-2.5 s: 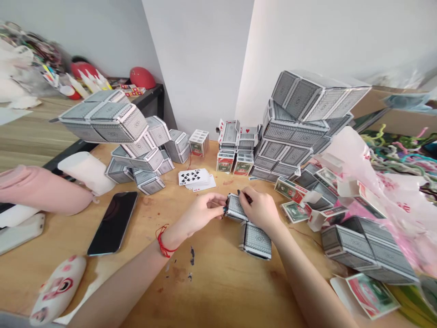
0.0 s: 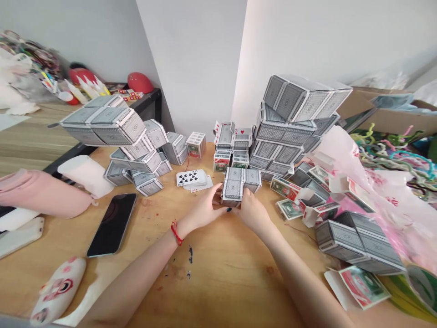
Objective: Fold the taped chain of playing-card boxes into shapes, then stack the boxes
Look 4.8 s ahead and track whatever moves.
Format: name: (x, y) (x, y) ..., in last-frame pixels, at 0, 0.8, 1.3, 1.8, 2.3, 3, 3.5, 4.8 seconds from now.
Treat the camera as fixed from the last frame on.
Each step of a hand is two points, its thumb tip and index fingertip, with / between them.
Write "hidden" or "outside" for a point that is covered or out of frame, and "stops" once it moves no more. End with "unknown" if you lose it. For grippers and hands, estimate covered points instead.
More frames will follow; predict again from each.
L-shaped taped chain of grey playing-card boxes: (239, 185) (246, 194) (248, 192) (250, 190) (250, 188) (246, 187) (239, 181) (238, 183)
left hand: (230, 208)/(227, 185) (239, 206)/(232, 181) (240, 208)/(244, 196) (244, 207)/(248, 199) (247, 204)/(244, 188) (246, 196)/(243, 189) (240, 190)/(231, 182) (235, 192)/(234, 195)
right hand: (234, 207)/(239, 198) (249, 209)/(246, 185) (254, 206)/(249, 182) (257, 208)/(252, 184) (261, 202)/(255, 180) (255, 198)/(250, 177) (247, 180)/(246, 180) (250, 180)/(253, 183)

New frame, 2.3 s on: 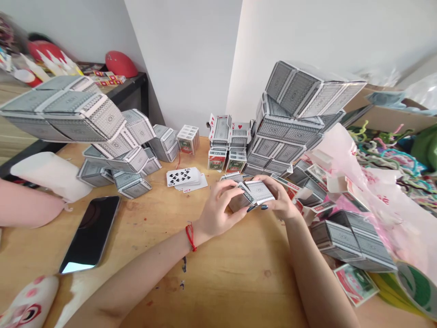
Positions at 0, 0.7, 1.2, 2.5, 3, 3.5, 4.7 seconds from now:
L-shaped taped chain of grey playing-card boxes: (249, 191) (246, 190) (237, 184) (237, 185) stops
left hand: (246, 209)/(244, 193) (246, 202)/(243, 194) (238, 193)/(229, 184) (233, 195)/(231, 199) (234, 191)/(233, 184) (234, 194)/(229, 182) (241, 206)/(232, 177)
right hand: (262, 207)/(254, 182) (255, 203)/(249, 178) (246, 183)/(245, 181) (250, 182)/(252, 185) (252, 180)/(252, 183) (251, 180)/(249, 180) (245, 183)/(243, 172)

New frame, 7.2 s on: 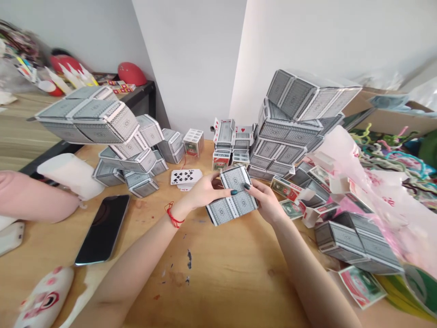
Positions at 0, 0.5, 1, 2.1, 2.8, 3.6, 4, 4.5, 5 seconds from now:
L-shaped taped chain of grey playing-card boxes: (233, 199) (232, 201) (231, 192) (246, 185) (236, 189) (235, 189) (235, 188) (236, 188) (223, 196)
left hand: (234, 193)/(234, 176) (234, 193)/(235, 183) (237, 187)/(238, 179) (234, 184)/(232, 174) (219, 183)/(221, 179) (214, 186)/(217, 175) (223, 193)/(217, 173) (225, 187)/(228, 183) (209, 187)/(204, 173)
right hand: (246, 186)/(237, 183) (251, 192)/(242, 194) (244, 198)/(238, 177) (256, 178)/(259, 163) (241, 187)/(251, 173) (240, 186)/(252, 174) (243, 187)/(253, 173) (240, 192)/(249, 176) (241, 191)/(243, 179)

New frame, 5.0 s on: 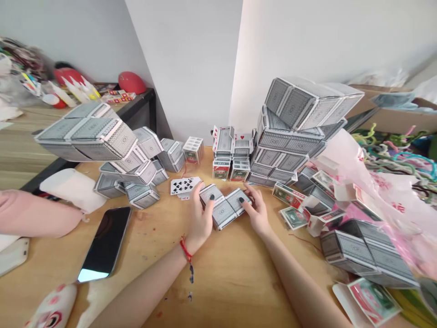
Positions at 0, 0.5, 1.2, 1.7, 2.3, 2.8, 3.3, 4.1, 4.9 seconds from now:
L-shaped taped chain of grey playing-card boxes: (225, 207) (229, 208) (230, 209) (230, 209) (235, 208) (235, 204) (234, 209) (229, 219) (231, 230)
left hand: (210, 197)/(204, 183) (222, 202)/(223, 190) (232, 239)/(233, 201) (229, 231)/(234, 202) (215, 195)/(224, 194) (223, 205)/(226, 188) (225, 222)/(218, 200) (223, 197)/(226, 202) (227, 209)/(225, 213)
right hand: (243, 200)/(244, 188) (239, 198)/(237, 200) (246, 200)/(241, 200) (245, 199)/(240, 202) (255, 195)/(241, 189) (252, 203)/(245, 195) (253, 198)/(247, 200) (241, 213)/(236, 202) (239, 212)/(239, 216)

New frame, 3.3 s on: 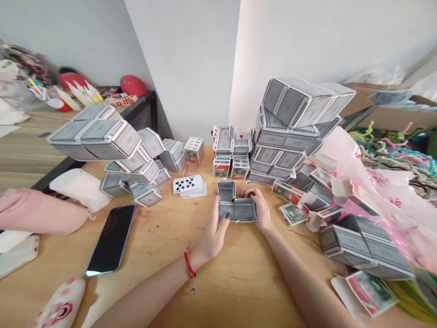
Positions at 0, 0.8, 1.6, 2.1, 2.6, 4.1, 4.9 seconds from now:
L-shaped taped chain of grey playing-card boxes: (235, 206) (230, 216) (232, 226) (234, 223) (231, 225) (232, 222) (234, 222)
left hand: (226, 218)/(219, 197) (224, 195)/(227, 199) (228, 206)/(226, 210) (222, 204)/(228, 199) (217, 196)/(223, 205) (230, 244)/(216, 238) (200, 218)/(201, 202)
right hand: (253, 195)/(247, 197) (241, 210)/(236, 199) (239, 209)/(239, 213) (247, 202)/(238, 193) (247, 200)/(237, 198) (243, 231)/(248, 241) (262, 228)/(267, 205)

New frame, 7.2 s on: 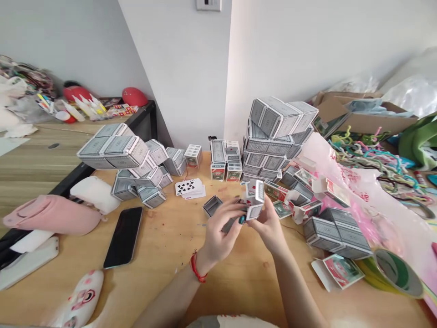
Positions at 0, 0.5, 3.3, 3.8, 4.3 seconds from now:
L-shaped taped chain of grey playing-card boxes: (220, 211) (227, 221) (220, 221) (220, 221) hidden
L-shaped playing-card lid with red-suit flaps: (254, 200) (249, 207) (248, 202) (234, 209) (236, 204)
left hand: (238, 220)/(245, 215) (211, 197)/(220, 197) unknown
right hand: (248, 215)/(257, 191) (248, 223)/(252, 200) (242, 217)/(247, 198) (227, 222)/(233, 202) (230, 217)/(230, 196)

